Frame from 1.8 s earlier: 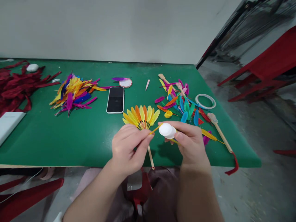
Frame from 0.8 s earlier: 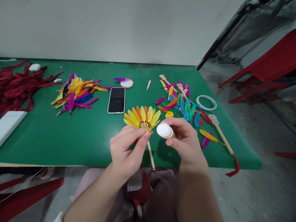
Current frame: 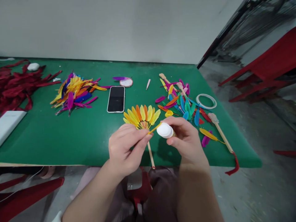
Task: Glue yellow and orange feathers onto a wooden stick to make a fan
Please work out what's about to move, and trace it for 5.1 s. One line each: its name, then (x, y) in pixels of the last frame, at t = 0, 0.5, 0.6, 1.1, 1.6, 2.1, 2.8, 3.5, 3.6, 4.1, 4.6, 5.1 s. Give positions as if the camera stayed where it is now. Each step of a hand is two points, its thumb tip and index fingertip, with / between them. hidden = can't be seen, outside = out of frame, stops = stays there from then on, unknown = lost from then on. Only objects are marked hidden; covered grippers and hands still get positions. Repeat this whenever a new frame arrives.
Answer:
yellow glue stick with white tip: (167, 131) (166, 130) (166, 130) (166, 128) (165, 128) (165, 126) (165, 126) (173, 125) (175, 123) (181, 121) (186, 125) (180, 126)
yellow-orange feather: (153, 130) (148, 129) (148, 129) (145, 129) (149, 128) (154, 131) (151, 128) (147, 127) (150, 127) (153, 122) (163, 134) (168, 134)
left hand: (150, 137)/(155, 137) (144, 135)/(149, 134) (145, 134)/(149, 134) (143, 133)/(148, 133) (146, 134)/(150, 134) (149, 137)/(154, 138) (148, 133)/(152, 133) (147, 130)/(151, 130) (149, 130)/(152, 130) (149, 126)/(156, 129) (162, 138)/(166, 140) (162, 139)/(167, 138)
right hand: (166, 141)/(164, 123) (164, 139)/(160, 122) (163, 139)/(161, 122) (161, 138)/(162, 121) (154, 137)/(163, 120) (154, 133)/(165, 121) (154, 133)/(165, 120) (162, 133)/(170, 116) (170, 131)/(171, 115) (183, 116)/(184, 112) (195, 107)/(183, 119) (193, 106)/(180, 120)

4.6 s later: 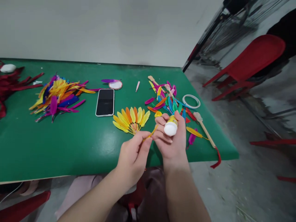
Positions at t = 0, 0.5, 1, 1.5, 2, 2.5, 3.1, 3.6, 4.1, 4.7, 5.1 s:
yellow glue stick with white tip: (172, 125) (166, 126) (164, 122) (163, 124) (159, 125) (158, 124) (158, 122) (157, 122) (155, 121) (153, 119) (152, 118)
yellow-orange feather: (151, 134) (155, 134) (147, 129) (150, 132) (151, 132) (150, 131) (150, 131) (148, 130) (142, 128) (144, 126) (137, 125)
left hand: (149, 139)/(154, 141) (150, 140)/(154, 139) (143, 135)/(148, 134) (145, 138)/(150, 136) (147, 138)/(153, 136) (147, 137)/(152, 134) (147, 137)/(152, 135) (146, 136)/(150, 133) (142, 134)/(147, 131) (143, 133)/(149, 131) (137, 131)/(142, 129)
right hand: (178, 108)/(169, 119) (177, 106)/(166, 121) (171, 108)/(165, 114) (166, 108)/(159, 116) (163, 108)/(155, 118) (161, 111)/(154, 118) (163, 109)/(155, 117) (163, 108)/(154, 117) (163, 107)/(153, 115) (161, 109)/(152, 113) (161, 110)/(151, 111)

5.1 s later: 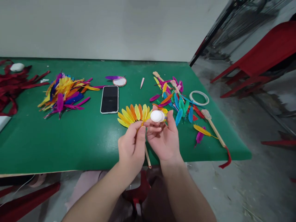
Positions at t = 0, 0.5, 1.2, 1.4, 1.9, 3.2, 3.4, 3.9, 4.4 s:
yellow glue stick with white tip: (158, 115) (160, 112) (154, 118) (154, 117) (153, 117) (152, 116) stops
yellow-orange feather: (143, 122) (136, 120) (143, 122) (143, 122) (140, 121) (145, 123) (143, 123) (149, 125) (145, 123)
left hand: (143, 128)/(148, 126) (136, 126)/(142, 124) (141, 132)/(148, 129) (142, 132)/(149, 129) (138, 129)/(143, 124) (142, 131)/(147, 125) (140, 130)/(145, 124) (142, 133)/(149, 127) (143, 131)/(149, 128)
right hand: (168, 107)/(158, 108) (163, 112)/(158, 108) (160, 118)/(156, 109) (160, 117)/(156, 109) (159, 118)/(156, 111) (156, 115)/(153, 110) (157, 115)/(153, 109) (156, 118)/(154, 110) (158, 118)/(156, 111)

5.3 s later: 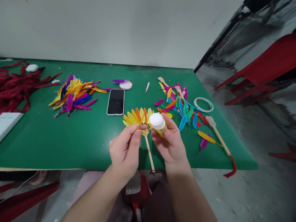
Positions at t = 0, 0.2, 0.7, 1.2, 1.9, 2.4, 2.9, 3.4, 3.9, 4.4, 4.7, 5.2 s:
yellow glue stick with white tip: (159, 124) (164, 134) (167, 136) (167, 135) (169, 130) (166, 130) (166, 129) (166, 129) (167, 129) (167, 128) (169, 123) (163, 132)
yellow-orange feather: (139, 126) (146, 130) (155, 135) (155, 135) (157, 134) (154, 132) (158, 134) (159, 135) (158, 134) (158, 134) (143, 132) (148, 131)
left hand: (137, 133)/(144, 126) (143, 136)/(151, 132) (151, 141)/(159, 144) (152, 141)/(158, 145) (153, 140)/(159, 142) (150, 137)/(155, 137) (154, 138)/(157, 138) (154, 139)/(155, 138) (153, 140)/(156, 138) (152, 140)/(157, 140) (140, 140)/(149, 134) (145, 137)/(155, 136)
right hand: (166, 130)/(164, 117) (173, 139)/(170, 126) (177, 137)/(170, 128) (176, 136)/(170, 127) (177, 133)/(171, 123) (177, 132)/(169, 121) (175, 133)/(170, 121) (175, 133)/(171, 121) (175, 133)/(170, 121) (170, 135)/(173, 123) (167, 133)/(162, 116) (153, 131)/(154, 128)

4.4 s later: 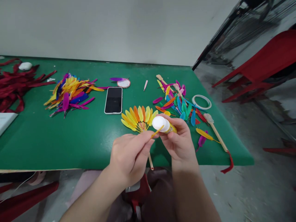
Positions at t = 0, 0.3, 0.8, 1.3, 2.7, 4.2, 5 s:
yellow glue stick with white tip: (165, 126) (167, 121) (161, 130) (161, 131) (160, 125) (180, 128) (182, 129)
yellow-orange feather: (156, 132) (140, 130) (145, 129) (154, 130) (156, 129) (155, 129) (163, 138)
left hand: (149, 138)/(155, 138) (137, 138)/(146, 132) (143, 135)/(153, 134) (148, 137)/(156, 140) (150, 137)/(153, 134) (151, 136)/(157, 136) (158, 144)/(164, 144)
right hand: (168, 133)/(171, 121) (165, 131)/(160, 114) (151, 129)/(152, 126) (151, 131)/(153, 127) (155, 128)/(155, 122) (195, 110)/(183, 123) (195, 111)/(182, 118)

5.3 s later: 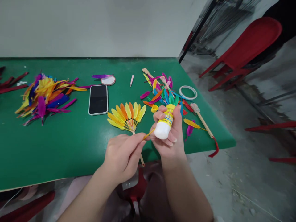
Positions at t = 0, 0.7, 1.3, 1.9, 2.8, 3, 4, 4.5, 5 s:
yellow glue stick with white tip: (166, 121) (163, 122) (160, 124) (157, 124) (156, 122) (156, 123) (153, 123) stops
yellow-orange feather: (148, 135) (149, 135) (145, 132) (146, 132) (147, 132) (145, 130) (144, 130) (146, 134) (142, 129)
left hand: (142, 141)/(147, 139) (143, 142)/(147, 139) (139, 141)/(143, 136) (139, 141)/(142, 134) (136, 139)/(142, 132) (135, 138)/(142, 131) (134, 137)/(141, 131) (134, 138)/(141, 133) (133, 136)/(138, 131)
right hand: (179, 103)/(163, 111) (176, 101)/(163, 111) (167, 104)/(161, 116) (163, 105)/(158, 115) (160, 107)/(158, 114) (160, 108)/(157, 115) (159, 108)/(154, 115) stops

